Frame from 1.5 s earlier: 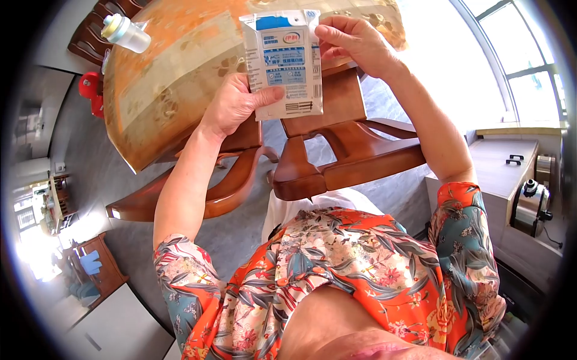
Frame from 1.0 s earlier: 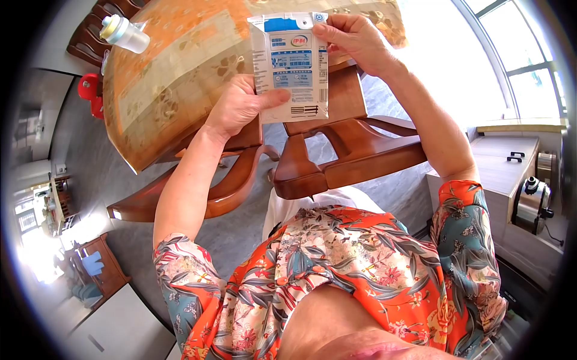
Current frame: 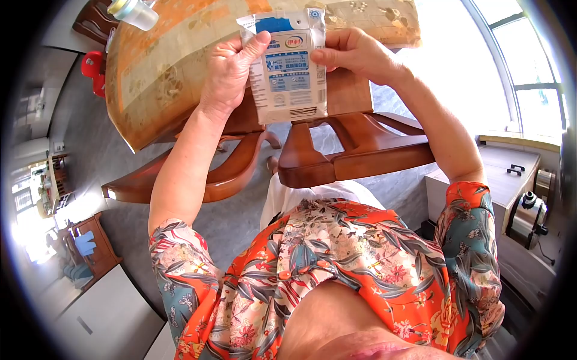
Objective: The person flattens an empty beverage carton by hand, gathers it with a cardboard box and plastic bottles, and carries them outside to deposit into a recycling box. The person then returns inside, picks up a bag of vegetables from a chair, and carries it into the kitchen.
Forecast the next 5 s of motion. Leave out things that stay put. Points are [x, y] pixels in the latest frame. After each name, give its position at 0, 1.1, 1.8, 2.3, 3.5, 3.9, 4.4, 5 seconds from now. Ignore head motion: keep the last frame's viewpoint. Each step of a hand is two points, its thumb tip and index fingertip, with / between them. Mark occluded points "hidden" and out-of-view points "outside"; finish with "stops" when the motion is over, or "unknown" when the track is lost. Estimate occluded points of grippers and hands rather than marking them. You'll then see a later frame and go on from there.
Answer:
flattened white and blue milk carton: [287, 66] [282, 38] [300, 21] [287, 17] [292, 48] [279, 85] [304, 70] [276, 70]
left hand: [266, 36]/[275, 43] [275, 54]/[281, 50] [302, 44]/[300, 49] [286, 85]/[294, 84] [293, 107]/[295, 110] [254, 57]/[264, 60] [269, 38]/[277, 50] [233, 28]/[237, 45]
right hand: [314, 57]/[307, 56] [315, 56]/[310, 64] [336, 46]/[336, 63] [356, 52]/[353, 80] [314, 2]/[312, 18] [303, 48]/[306, 58] [332, 38]/[336, 50] [314, 29]/[318, 45]

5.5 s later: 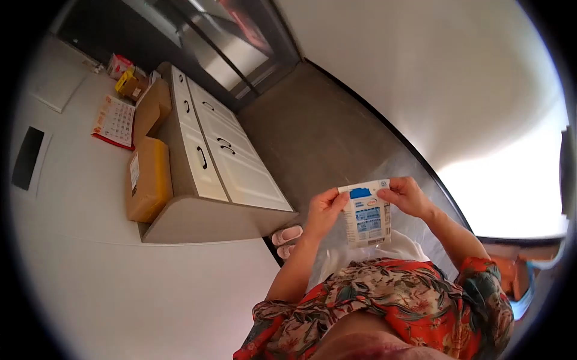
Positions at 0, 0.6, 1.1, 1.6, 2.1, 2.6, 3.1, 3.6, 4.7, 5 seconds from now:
flattened white and blue milk carton: [367, 213] [343, 177] [309, 176] [300, 190] [300, 137] [258, 210] [259, 225] [248, 263] [281, 210] [285, 205]
gray mesh door curtain panel: [242, 36] [242, 36] [242, 36] [308, 57] [297, 68] [291, 93] [311, 163] hidden hidden hidden
gray mesh door curtain panel: [194, 45] [194, 45] [194, 45] [194, 45] [174, 95] [130, 206] hidden hidden hidden hidden
left hand: [345, 196]/[345, 203] [330, 176]/[334, 176] [302, 183]/[303, 181] [291, 202]/[288, 206] [286, 147]/[285, 145] [252, 210]/[251, 210] [256, 228]/[258, 227] [246, 264]/[247, 263] [279, 215]/[280, 215] [281, 209]/[282, 209]
right hand: [381, 193]/[377, 191] [356, 165]/[354, 166] [325, 142]/[322, 140] [260, 86]/[259, 85] [234, 58]/[239, 74] [268, 106]/[264, 100] [333, 144]/[339, 140] [441, 245]/[446, 242] [386, 194]/[387, 196] [392, 193]/[392, 195]

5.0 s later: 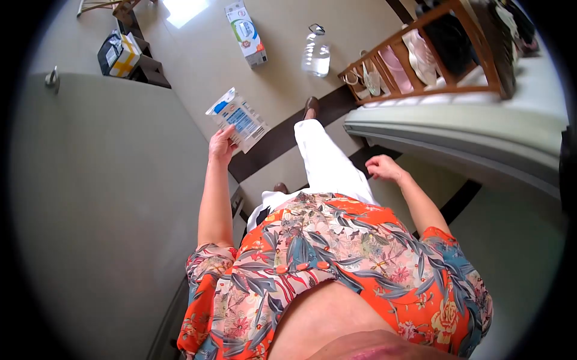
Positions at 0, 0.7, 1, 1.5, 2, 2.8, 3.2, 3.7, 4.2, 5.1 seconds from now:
flattened white and blue milk carton: [238, 120] [207, 78] [217, 63] [218, 63] [206, 67] hidden hidden hidden hidden hidden
white and green cardboard milk box: [246, 33] [246, 33] [246, 33] [230, 53] [209, 28] hidden hidden hidden hidden hidden
large clear plastic bottle: [316, 52] [316, 52] [316, 52] [305, 66] [307, 39] hidden hidden hidden hidden hidden
left hand: [232, 125]/[233, 124] [204, 83]/[205, 86] [215, 64]/[213, 69] [214, 65]/[214, 67] [201, 71]/[202, 72] unknown
right hand: [369, 169]/[367, 168] [317, 70]/[317, 71] [322, 58]/[321, 57] [317, 56]/[315, 49] [346, 90]/[342, 89] outside unknown

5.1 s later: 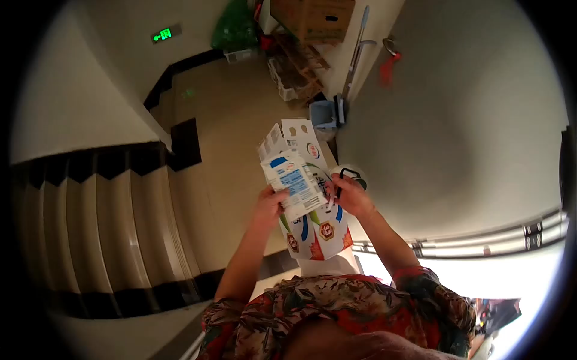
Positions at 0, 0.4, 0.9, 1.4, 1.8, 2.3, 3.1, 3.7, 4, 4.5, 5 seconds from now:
flattened white and blue milk carton: [294, 184] [328, 113] [335, 13] [347, 6] [350, 2] outside hidden hidden hidden hidden hidden
white and green cardboard milk box: [311, 202] [320, 102] [332, 56] [340, 50] [345, 43] [345, 50] [328, 33] [326, 30] [323, 35] outside outside
large clear plastic bottle: [347, 178] [360, 115] [362, 58] [369, 54] [374, 48] [376, 58] [354, 38] [353, 33] [356, 34] [345, 32] [348, 24]
left hand: [287, 191]/[288, 181] [340, 128]/[339, 127] [330, 17]/[330, 20] [342, 9]/[342, 10] [344, 4]/[346, 6] outside outside [325, 30]/[327, 37] [323, 39]/[323, 43] outside outside
right hand: [337, 180]/[334, 177] [347, 119]/[347, 121] [353, 58]/[352, 61] [358, 55]/[359, 57] [363, 47]/[364, 49] [362, 56]/[363, 58] [343, 37]/[343, 39] [335, 33]/[335, 36] [333, 32]/[333, 37] [358, 33]/[353, 37] [364, 26]/[358, 30]

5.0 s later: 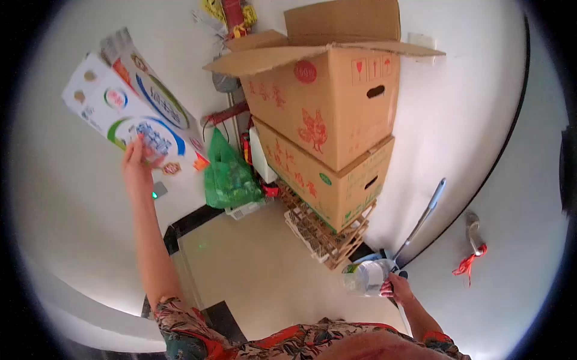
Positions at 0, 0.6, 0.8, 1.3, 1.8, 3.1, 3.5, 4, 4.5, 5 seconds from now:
white and green cardboard milk box: [137, 117] [269, 1] [294, 20] hidden hidden hidden hidden hidden hidden hidden
large clear plastic bottle: [370, 277] [369, 240] [366, 233] [363, 234] [341, 246] [331, 233] [330, 223] [329, 221] [329, 221] hidden
left hand: [138, 140]/[145, 136] [259, 6]/[258, 8] [273, 12]/[271, 13] [261, 28]/[261, 26] [268, 247]/[270, 248] [300, 306]/[301, 305] [296, 304]/[297, 303] [293, 297]/[295, 296] [291, 298]/[292, 296] [269, 308]/[266, 309]
right hand: [389, 274]/[385, 283] [388, 248]/[382, 257] [385, 246]/[379, 254] [372, 251]/[368, 258] [354, 264]/[357, 266] [343, 251]/[339, 250] [340, 239]/[337, 236] [341, 240]/[330, 244] [336, 287]/[333, 292] [335, 317]/[332, 321]

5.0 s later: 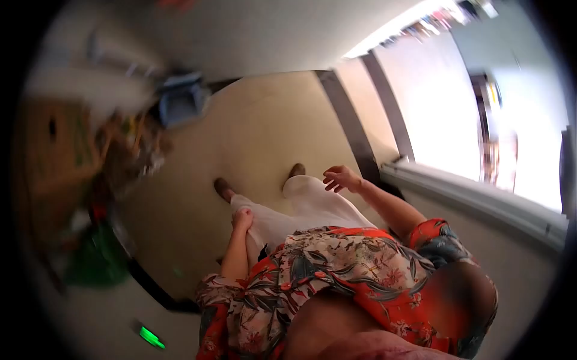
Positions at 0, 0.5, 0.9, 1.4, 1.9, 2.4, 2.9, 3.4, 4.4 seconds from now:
left hand: [251, 211]/[249, 211] [252, 215]/[252, 213] [240, 144]/[241, 137] [438, 227]/[444, 218] outside unknown
right hand: [326, 173]/[324, 175] [352, 181]/[351, 183] [363, 192]/[362, 193] [360, 144]/[359, 146] [371, 163]/[370, 167] [377, 104]/[376, 107] [366, 104]/[368, 108] [342, 57]/[344, 60] [312, 81]/[314, 83]

